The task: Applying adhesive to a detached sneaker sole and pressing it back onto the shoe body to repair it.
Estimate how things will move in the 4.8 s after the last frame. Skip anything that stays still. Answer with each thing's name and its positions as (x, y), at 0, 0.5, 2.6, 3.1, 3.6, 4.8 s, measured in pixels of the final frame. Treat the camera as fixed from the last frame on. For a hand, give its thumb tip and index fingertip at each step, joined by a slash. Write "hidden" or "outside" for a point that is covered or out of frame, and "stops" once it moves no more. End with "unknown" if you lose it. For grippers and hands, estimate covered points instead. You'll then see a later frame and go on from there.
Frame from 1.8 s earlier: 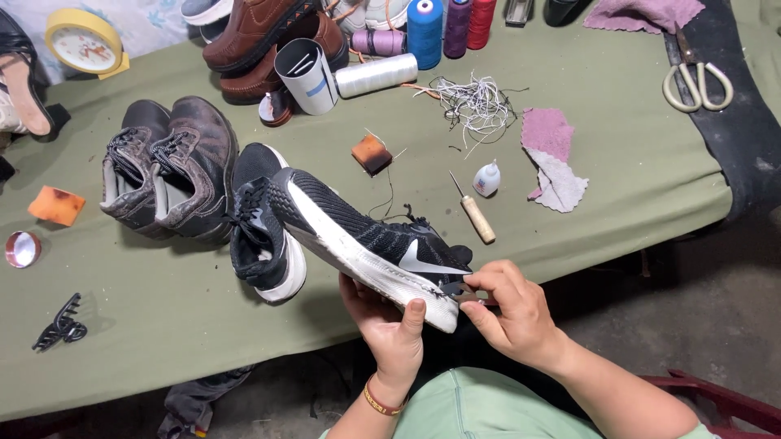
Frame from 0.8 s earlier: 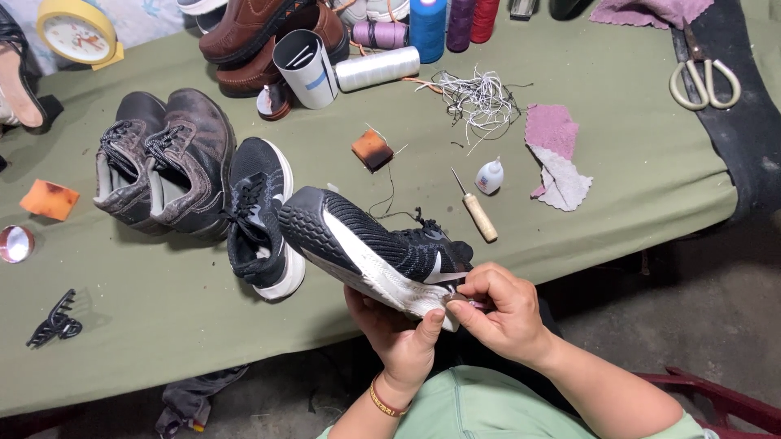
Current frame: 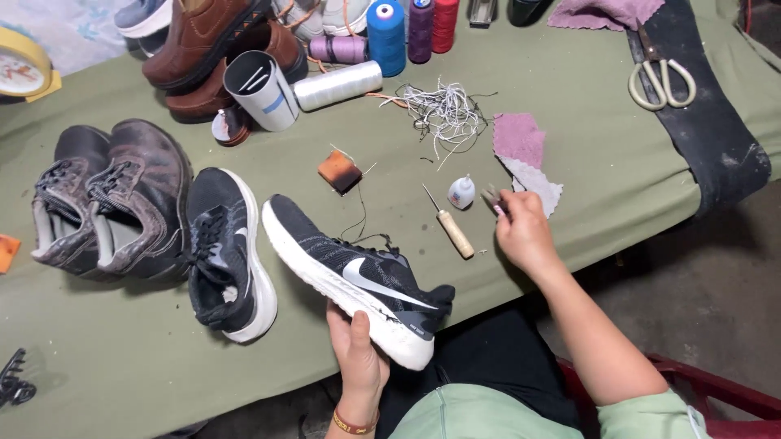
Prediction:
black sneaker with white sole: (356, 280) (381, 276) stops
wooden-handled awl: (451, 227) (451, 227) (451, 227) (451, 227) (451, 227) (442, 213)
left hand: (359, 313)/(341, 281) (372, 299)/(365, 272) (381, 301)/(367, 269) stops

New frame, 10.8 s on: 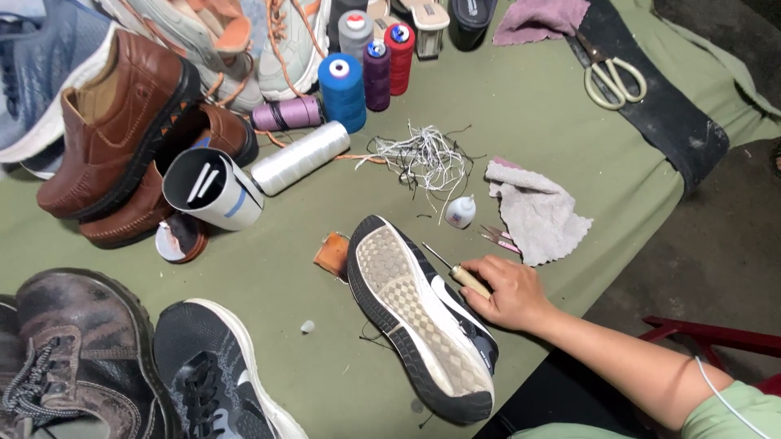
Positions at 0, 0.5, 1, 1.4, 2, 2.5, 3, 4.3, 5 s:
black sneaker with white sole: (421, 317) (421, 317) (421, 317) (413, 313) (420, 338) (424, 340) (414, 346) (415, 362) (374, 402)
pink thread snips: (500, 239) (500, 239) (500, 239) (500, 239) (500, 239) (500, 239) (500, 239) (522, 246) (504, 403)
wooden-handled awl: (464, 277) (464, 277) (477, 287) (483, 297) stops
right hand: (463, 291)/(462, 267) (462, 289)/(462, 265) (486, 314)/(482, 288) (464, 343)/(455, 298) (482, 384)/(478, 359) (500, 394)/(492, 386) (502, 311)/(497, 310) (538, 242)/(524, 243) (500, 415)/(496, 391)

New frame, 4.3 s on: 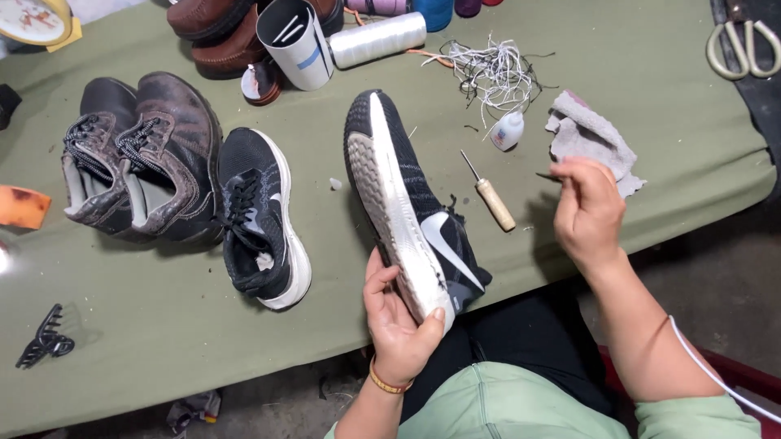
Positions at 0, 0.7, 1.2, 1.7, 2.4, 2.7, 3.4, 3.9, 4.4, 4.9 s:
black sneaker with white sole: (409, 213) (363, 218) (355, 231) (357, 232) (353, 235) (357, 233) (368, 225) (361, 227) (363, 232) (359, 240)
pink thread snips: (555, 178) (476, 291) (472, 296) (473, 297) (473, 304) (476, 303) (504, 297) (478, 299) (483, 305) (481, 306)
left hand: (437, 309)/(398, 275) (447, 304)/(390, 290) (454, 312)/(397, 308) (455, 312)/(398, 310) (454, 318)/(397, 314) (455, 320)/(399, 313) (439, 316)/(382, 296) (451, 322)/(390, 307) (454, 323)/(395, 316) (460, 329)/(408, 325)
right hand: (573, 178)/(557, 173) (468, 299)/(474, 281) (466, 302)/(468, 287) (466, 304)/(470, 285) (470, 310)/(470, 294) (471, 310)/(469, 292) (493, 302)/(496, 278) (469, 306)/(478, 287) (474, 310)/(482, 293) (470, 313)/(480, 293)

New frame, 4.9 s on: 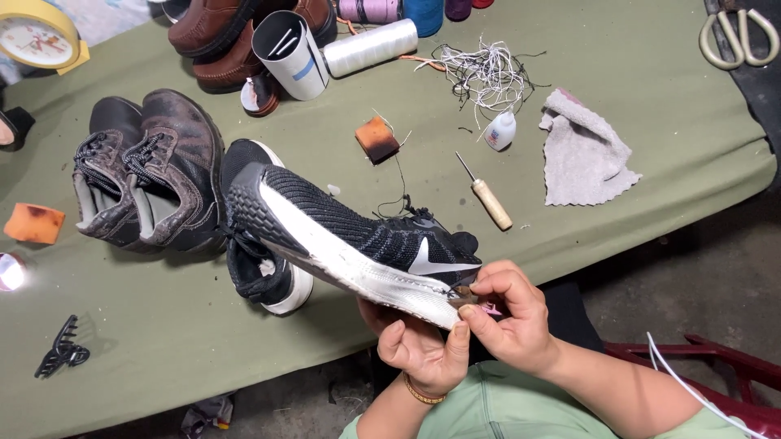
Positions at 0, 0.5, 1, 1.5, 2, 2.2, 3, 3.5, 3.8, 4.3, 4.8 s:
black sneaker with white sole: (354, 241) (352, 249) (351, 253) (352, 247) (367, 240) (369, 254) (359, 267) (373, 266) (387, 261) (428, 231) (410, 229)
pink thread snips: (477, 302) (477, 306) (479, 304) (475, 301) (517, 228) (519, 192) (506, 186) stops
loose black thread: (400, 193) (400, 193) (400, 193) (400, 193) (400, 193) (400, 193) (389, 191) (387, 144) (382, 128) stops
left hand: (457, 326)/(404, 323) (456, 328)/(407, 329) (458, 330)/(405, 336) (454, 327)/(396, 333) (412, 324)/(357, 299) (370, 327)/(344, 283) (340, 340)/(340, 293) (345, 336)/(353, 294) (352, 321)/(359, 289) (354, 307)/(363, 290) (410, 316)/(380, 320)
right hand: (467, 310)/(477, 291) (465, 310)/(477, 293) (467, 308)/(475, 294) (467, 307)/(474, 293) (516, 229)/(522, 220) (520, 196)/(527, 183) (395, 229)/(398, 205) (443, 113)/(450, 86) (421, 194)/(405, 161) (490, 176)/(449, 152) (436, 207)/(410, 157)

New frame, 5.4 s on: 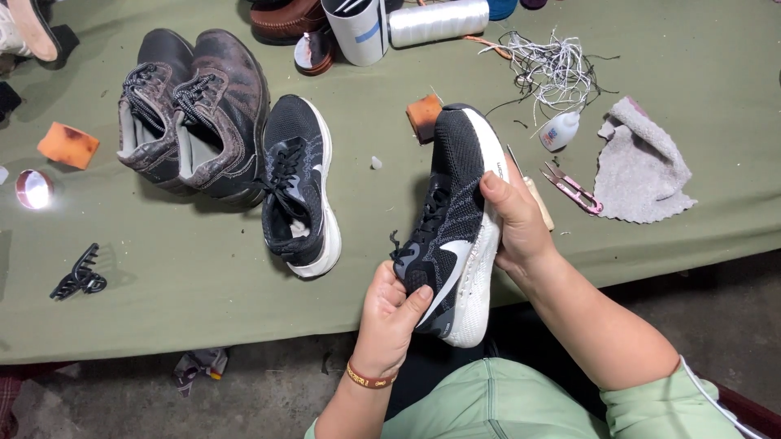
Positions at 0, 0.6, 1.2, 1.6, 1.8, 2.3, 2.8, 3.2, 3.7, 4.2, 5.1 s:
black sneaker with white sole: (451, 223) (384, 204) (386, 205) (387, 205) (386, 204) (385, 205) (385, 205) (381, 205) (390, 200) (427, 157) (423, 162)
wooden-handled awl: (535, 199) (535, 199) (531, 181) (529, 163) (553, 173) (553, 173) (553, 173) (553, 173) (553, 173) (532, 167) (535, 181)
orange wax block: (423, 117) (423, 117) (423, 117) (423, 117) (423, 117) (423, 117) (423, 117) (456, 74) (514, 66) stops
loose black thread: (503, 106) (503, 106) (503, 106) (503, 106) (503, 106) (487, 128) (569, 24) stops
left hand: (429, 287)/(420, 270) (434, 264)/(410, 221) (416, 265)/(393, 225) (417, 266)/(390, 226) (415, 266)/(387, 227) (416, 267)/(390, 228) (416, 267)/(391, 230) (417, 266)/(390, 230) (435, 272)/(404, 221) (410, 234)/(424, 191) (404, 216)/(414, 190)
right hand: (485, 176)/(470, 141) (432, 222)/(423, 208) (517, 201)/(531, 170) (526, 184)/(527, 162) (498, 164)/(496, 160) (469, 163)/(461, 165) (444, 117)/(460, 76) (464, 97)/(459, 67) (496, 198)/(504, 173) (539, 199)/(538, 179) (543, 144)/(574, 115)

